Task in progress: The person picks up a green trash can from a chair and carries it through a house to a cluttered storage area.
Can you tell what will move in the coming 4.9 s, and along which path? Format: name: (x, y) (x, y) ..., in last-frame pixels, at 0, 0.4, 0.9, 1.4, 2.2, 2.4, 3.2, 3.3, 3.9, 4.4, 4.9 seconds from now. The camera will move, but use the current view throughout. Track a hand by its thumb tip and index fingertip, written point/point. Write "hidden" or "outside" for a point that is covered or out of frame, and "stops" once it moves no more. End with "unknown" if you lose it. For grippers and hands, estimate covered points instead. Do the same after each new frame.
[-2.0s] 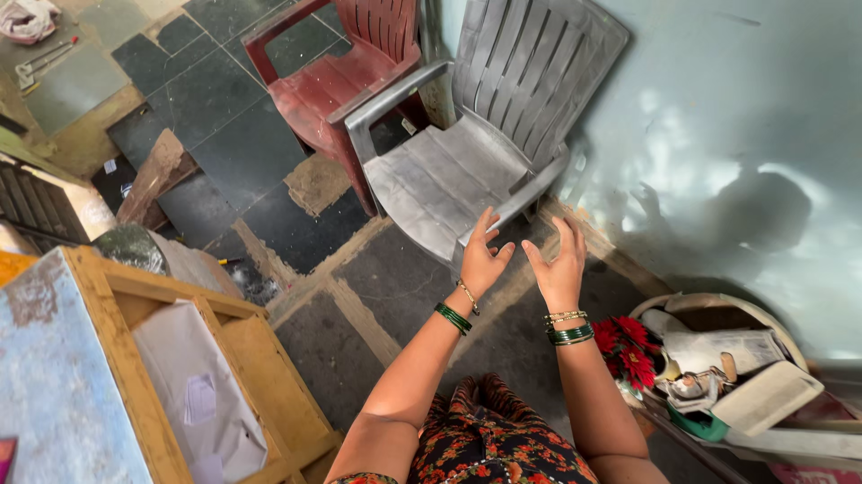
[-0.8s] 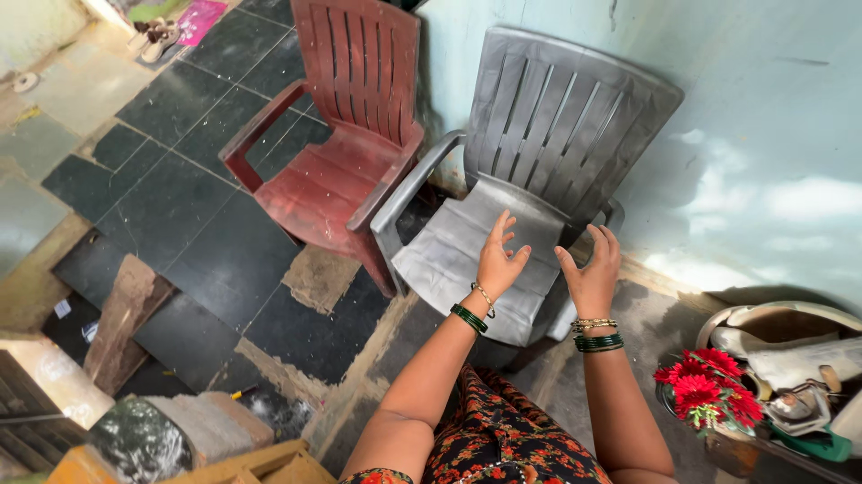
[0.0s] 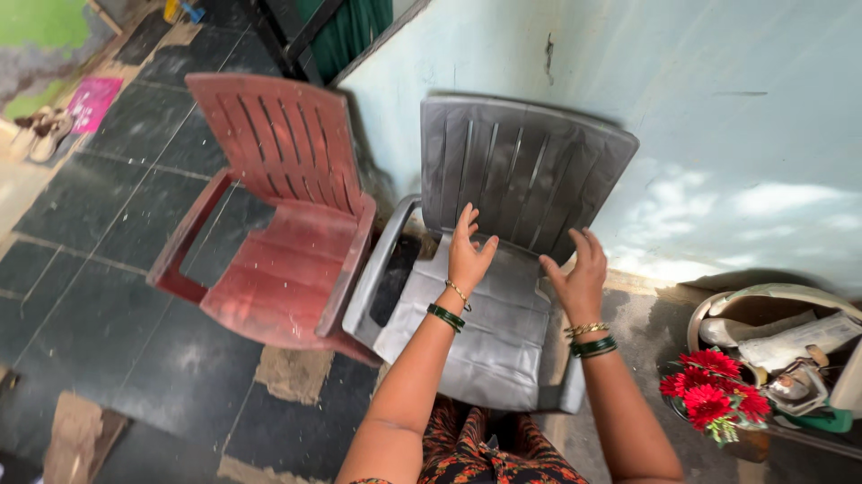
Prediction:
grey plastic armchair: (492, 262) (492, 262) (492, 262) (500, 249) (501, 249) (506, 258) (513, 255) (513, 255) (513, 255) (513, 255) (511, 269)
left hand: (495, 240)/(467, 206) (475, 170)/(457, 127) (503, 150)/(496, 98) (518, 141)/(517, 94) (519, 151)/(518, 107) (525, 164)/(525, 120) (526, 164)/(522, 116) (538, 178)/(536, 126) (580, 303)/(567, 264) (567, 355)/(558, 317) (565, 375)/(556, 346)
right hand: (543, 259)/(574, 231) (569, 180)/(602, 146) (539, 153)/(569, 116) (529, 144)/(551, 105) (542, 152)/(554, 112) (548, 166)/(560, 127) (573, 176)/(566, 137) (570, 190)/(577, 144) (581, 304)/(609, 270) (567, 339)/(601, 310) (573, 350)/(609, 322)

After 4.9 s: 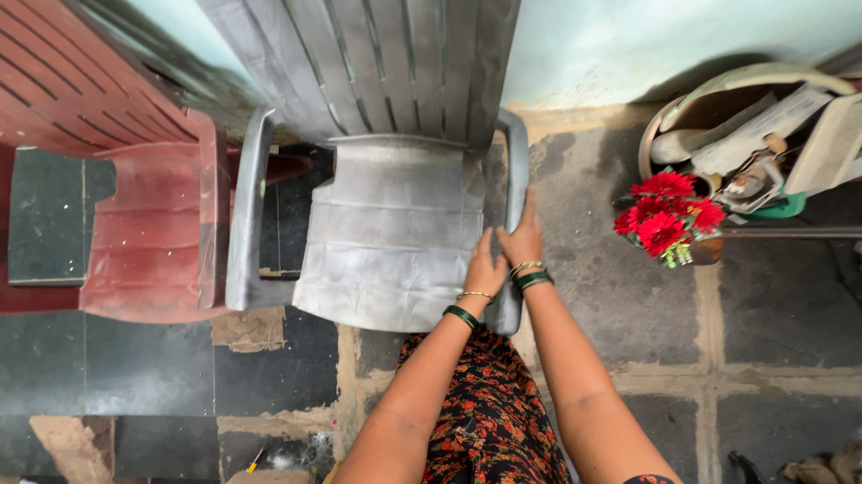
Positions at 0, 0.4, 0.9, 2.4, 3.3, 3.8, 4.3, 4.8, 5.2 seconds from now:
grey plastic armchair: (400, 159) (402, 167) (405, 163) (529, 137) (525, 151) stops
left hand: (501, 258)/(486, 229) (537, 294)/(496, 248) (538, 287)/(496, 244) (710, 273)/(672, 204) (620, 255)/(575, 197) (498, 290)/(439, 242) (357, 324)/(291, 291) (245, 302)/(168, 281) (175, 278)/(93, 256)
right hand: (501, 230)/(535, 186) (505, 226)/(537, 180) (503, 227)/(537, 183) (667, 196)/(711, 154) (630, 239)/(664, 204) (507, 284)/(531, 247) (365, 301)/(375, 265) (240, 278)/(239, 243) (152, 253)/(146, 215)

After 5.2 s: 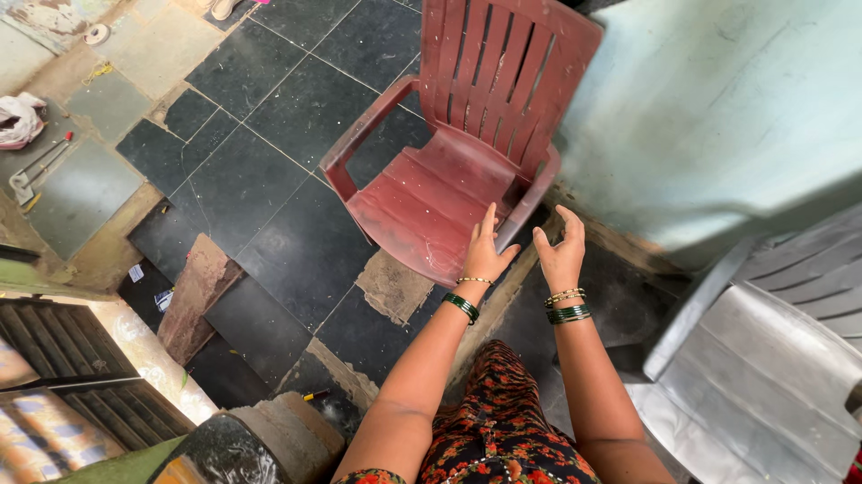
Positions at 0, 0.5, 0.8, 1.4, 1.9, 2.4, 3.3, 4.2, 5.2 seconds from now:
red plastic armchair: (465, 164) (465, 164) (465, 164) (465, 164) (465, 164) (465, 164) (486, 164) (479, 198) (469, 192)
left hand: (517, 250)/(489, 203) (473, 207)/(444, 162) (423, 186)/(397, 141) (404, 171)/(383, 129) (445, 119)/(431, 75) (498, 55)/outside (502, 16)/outside (520, 63)/(538, 45) (499, 180)/(528, 133)
right hand: (538, 230)/(559, 207) (494, 199)/(514, 177) (443, 182)/(462, 161) (424, 166)/(443, 147) (467, 121)/(488, 102) (541, 52)/(562, 14) (571, 45)/(578, 19) (579, 104)/(591, 83) (524, 190)/(551, 158)

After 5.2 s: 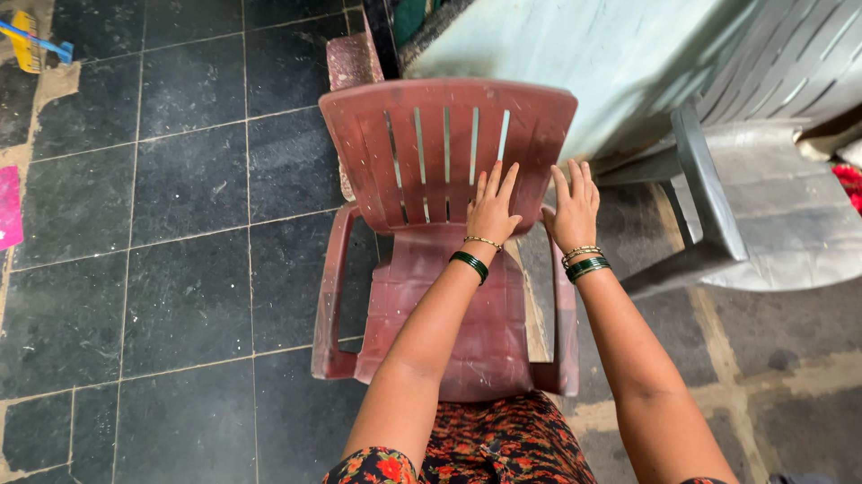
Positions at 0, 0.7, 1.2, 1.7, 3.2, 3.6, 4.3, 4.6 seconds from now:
red plastic armchair: (444, 242) (444, 242) (444, 242) (448, 250) (546, 204) stops
left hand: (518, 222)/(515, 164) (552, 313)/(538, 265) (566, 355)/(539, 312) (580, 371)/(536, 331) (545, 308)/(538, 270) (501, 334)/(485, 298) (459, 354)/(431, 319) (398, 357)/(373, 317)
right hand: (546, 211)/(555, 168) (549, 289)/(568, 251) (544, 326)/(567, 290) (545, 331)/(574, 297) (637, 296)/(650, 269) (578, 339)/(584, 314) (547, 329)/(551, 308) (488, 316)/(493, 296)

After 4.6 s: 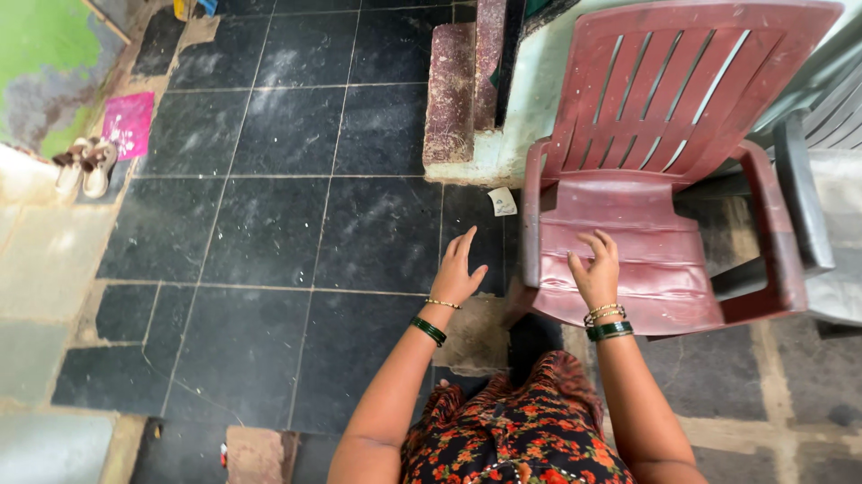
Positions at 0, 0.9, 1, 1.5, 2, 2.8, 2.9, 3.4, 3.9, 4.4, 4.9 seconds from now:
red plastic armchair: (622, 191) (622, 191) (622, 191) (622, 191) (637, 175) (642, 170) (643, 167) (635, 176) stops
left hand: (485, 268)/(473, 227) (513, 166)/(514, 121) (521, 158)/(522, 114) (552, 103)/(560, 59) (586, 57)/(590, 8) (592, 44)/(600, 15) (585, 41)/(592, 9) (553, 66)/(560, 37) (540, 90)/(539, 59) (513, 104)/(504, 72) (440, 88)/(427, 58)
right hand: (570, 254)/(579, 236) (553, 170)/(574, 149) (552, 166)/(574, 145) (554, 127)/(587, 98) (558, 74)/(607, 47) (575, 53)/(626, 20) (569, 50)/(618, 16) (565, 61)/(613, 15) (546, 94)/(595, 65) (524, 100)/(573, 65) (456, 87)/(499, 48)

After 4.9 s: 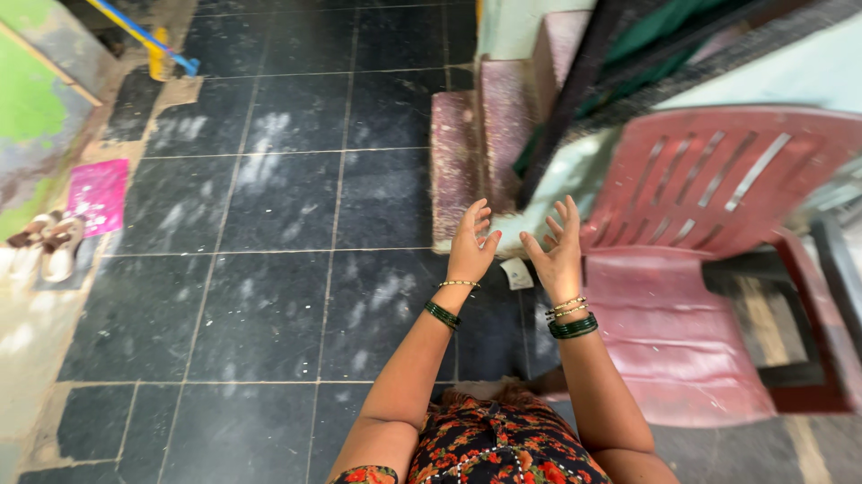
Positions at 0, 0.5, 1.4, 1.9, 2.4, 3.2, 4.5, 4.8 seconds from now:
left hand: (500, 234)/(482, 200) (371, 212)/(349, 184) (240, 161)/(215, 146) (179, 104)/(153, 95) (125, 61)/(104, 57) outside outside outside
right hand: (522, 237)/(570, 197) (401, 212)/(442, 170) (264, 144)/(287, 103) (200, 94)/(219, 53) (138, 49)/(155, 13) outside outside outside

